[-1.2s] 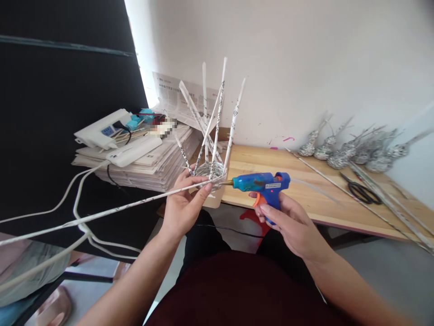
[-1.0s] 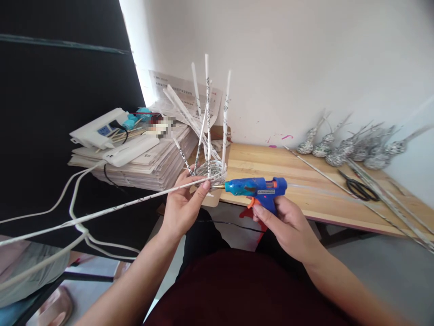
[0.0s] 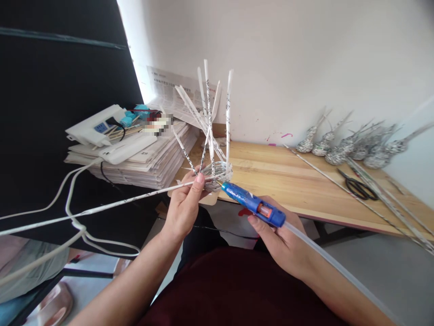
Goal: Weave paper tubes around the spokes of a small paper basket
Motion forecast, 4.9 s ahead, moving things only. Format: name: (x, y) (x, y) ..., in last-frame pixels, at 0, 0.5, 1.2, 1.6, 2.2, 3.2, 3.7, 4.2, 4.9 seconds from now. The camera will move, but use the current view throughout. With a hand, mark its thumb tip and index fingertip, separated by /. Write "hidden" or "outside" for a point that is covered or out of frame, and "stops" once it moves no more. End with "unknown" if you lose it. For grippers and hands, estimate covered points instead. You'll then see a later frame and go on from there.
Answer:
woven paper basket with spokes: (216, 175) (215, 174) (214, 174) (197, 163) (200, 168) (223, 178) (224, 180) (228, 183) (232, 186)
blue hot glue gun: (255, 205) (254, 203) (256, 203) (245, 178) hidden (210, 169) stops
left hand: (202, 177)/(214, 177) (203, 177)/(213, 177) (201, 177)/(211, 177) (182, 168)/(192, 164) (187, 171)/(196, 171) (216, 180)/(219, 182) (219, 182)/(219, 188) (225, 185)/(223, 191) (226, 187)/(226, 185)
right hand: (251, 217)/(248, 212) (251, 214)/(249, 213) (252, 215)/(248, 206) (238, 183)/(238, 189) (216, 171)/(218, 176) (232, 181)/(229, 183) (229, 186)/(227, 185) (233, 190)/(233, 189) (238, 190)/(239, 189)

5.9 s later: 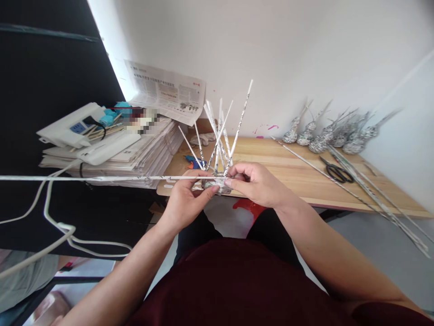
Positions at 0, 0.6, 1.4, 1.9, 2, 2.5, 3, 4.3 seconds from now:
woven paper basket with spokes: (217, 180) (219, 184) (227, 186) (237, 187) (238, 187) (241, 192) (241, 193) (254, 169)
long rolled newspaper tube: (328, 178) (328, 178) (328, 178) (328, 178) (328, 178) (328, 178) (328, 178) (313, 165)
left hand: (217, 187)/(213, 177) (221, 189)/(218, 186) (225, 186)/(224, 185) (225, 181)/(218, 168) (226, 180)/(221, 168) (243, 186)/(235, 185) (244, 183)/(228, 186) (262, 174)/(243, 169)
right hand: (225, 182)/(230, 185) (227, 185)/(231, 188) (233, 187)/(236, 190) (247, 187)/(250, 189) (249, 188)/(252, 190) (252, 194)/(254, 195) (253, 195)/(254, 196) (339, 185)/(333, 184)

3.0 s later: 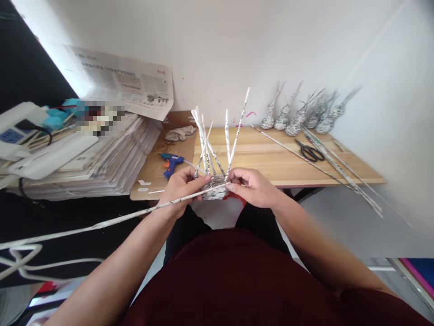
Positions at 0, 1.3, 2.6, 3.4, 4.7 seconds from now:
woven paper basket with spokes: (214, 187) (229, 160) (229, 166) (237, 175) (237, 188)
long rolled newspaper tube: (305, 159) (292, 147) (296, 160) (322, 88) (150, 174)
left hand: (215, 176)/(201, 181) (236, 164)/(220, 161) (228, 171)/(219, 165) (236, 168)/(224, 164) (226, 177)/(225, 178)
right hand: (227, 187)/(229, 188) (311, 165)/(306, 164) (320, 201)/(321, 210) (322, 186)/(315, 188) (252, 187)/(252, 178)

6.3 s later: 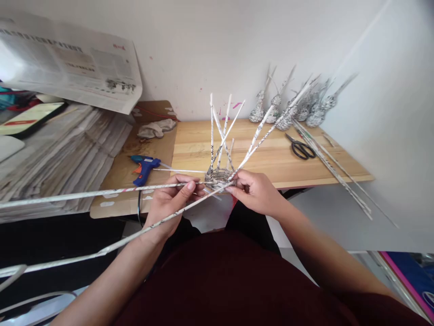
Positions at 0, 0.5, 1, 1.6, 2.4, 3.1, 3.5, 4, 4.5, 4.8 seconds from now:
woven paper basket with spokes: (220, 180) (222, 180) (227, 185) (230, 188) (240, 185) (197, 191) (12, 194) outside (20, 202) (38, 183)
blue hot glue gun: (144, 166) (144, 166) (144, 166) (144, 166) (144, 166) (144, 166) (144, 166) (141, 167) (169, 163) (181, 150)
long rolled newspaper tube: (105, 192) (110, 196) (113, 190) (128, 181) (90, 223) (121, 180) (90, 220) (33, 291) outside outside
left hand: (196, 184)/(195, 182) (204, 186)/(202, 187) (214, 184)/(211, 184) (217, 187)/(217, 204) (239, 201)/(243, 186) (197, 207)/(199, 200) (13, 220)/(17, 207) outside/(3, 222) outside/(23, 211) (34, 201)/(57, 195)
right hand: (229, 190)/(231, 189) (231, 189)/(232, 187) (237, 192)/(240, 190) (241, 195)/(246, 196) (253, 199)/(253, 200) (212, 206)/(208, 199) (140, 205)/(141, 199) (131, 176)/(145, 179) (153, 180)/(166, 177) (165, 164)/(178, 159)

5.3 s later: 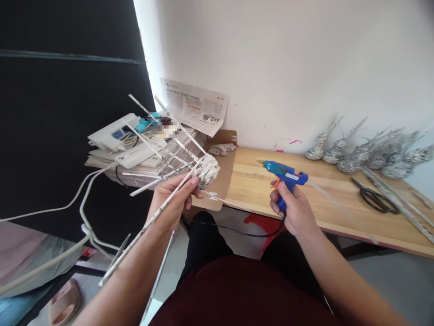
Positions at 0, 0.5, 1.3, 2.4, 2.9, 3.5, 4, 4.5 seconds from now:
woven paper basket with spokes: (205, 170) (226, 172) (232, 174) (231, 174) (230, 174) (231, 174) (231, 174) (224, 173)
blue hot glue gun: (285, 177) (279, 203) (279, 216) (281, 223) (279, 224) (274, 229) (276, 225) (283, 222)
left hand: (199, 179)/(198, 174) (222, 189)/(223, 182) (233, 196)/(230, 190) (239, 200)/(229, 197) (237, 204)/(222, 196) (238, 199)/(220, 197) (237, 202)/(219, 197) (229, 198)/(212, 195)
right hand: (280, 183)/(274, 186) (274, 219)/(269, 234) (270, 230)/(269, 221) (274, 231)/(273, 224) (274, 232)/(272, 224) (276, 237)/(273, 227) (276, 234)/(272, 223) (273, 232)/(270, 221)

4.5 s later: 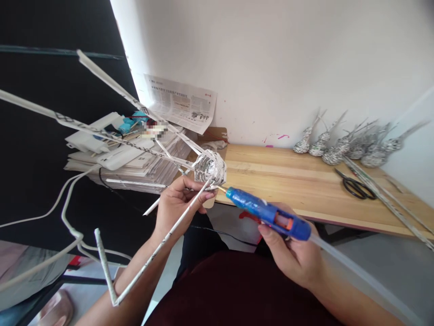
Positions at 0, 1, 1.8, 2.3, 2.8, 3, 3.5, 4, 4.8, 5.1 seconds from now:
woven paper basket with spokes: (211, 169) (186, 164) (220, 173) (221, 175) (220, 177) (221, 177) (220, 175) (221, 175) stops
blue hot glue gun: (269, 214) (209, 171) hidden hidden hidden hidden hidden hidden hidden hidden
long rolled newspaper tube: hidden hidden (94, 257) (95, 255) (95, 254) (97, 254) (106, 244) (104, 248) (107, 256) (112, 252)
left hand: (216, 194)/(199, 192) (189, 183)/(178, 186) (221, 194)/(206, 195) (220, 195)/(205, 196) (220, 196)/(204, 197) (221, 196)/(206, 196) (221, 195)/(219, 192) (225, 197)/(221, 194) (229, 198)/(220, 180) (230, 197)/(224, 180)
right hand: (259, 225)/(256, 214) (211, 166)/(210, 167) (236, 197)/(225, 190) (229, 196)/(226, 189) (226, 197)/(226, 189) (227, 197)/(227, 190) (228, 201)/(227, 192) (232, 198)/(228, 188) (232, 199)/(231, 191) (234, 198)/(234, 191)

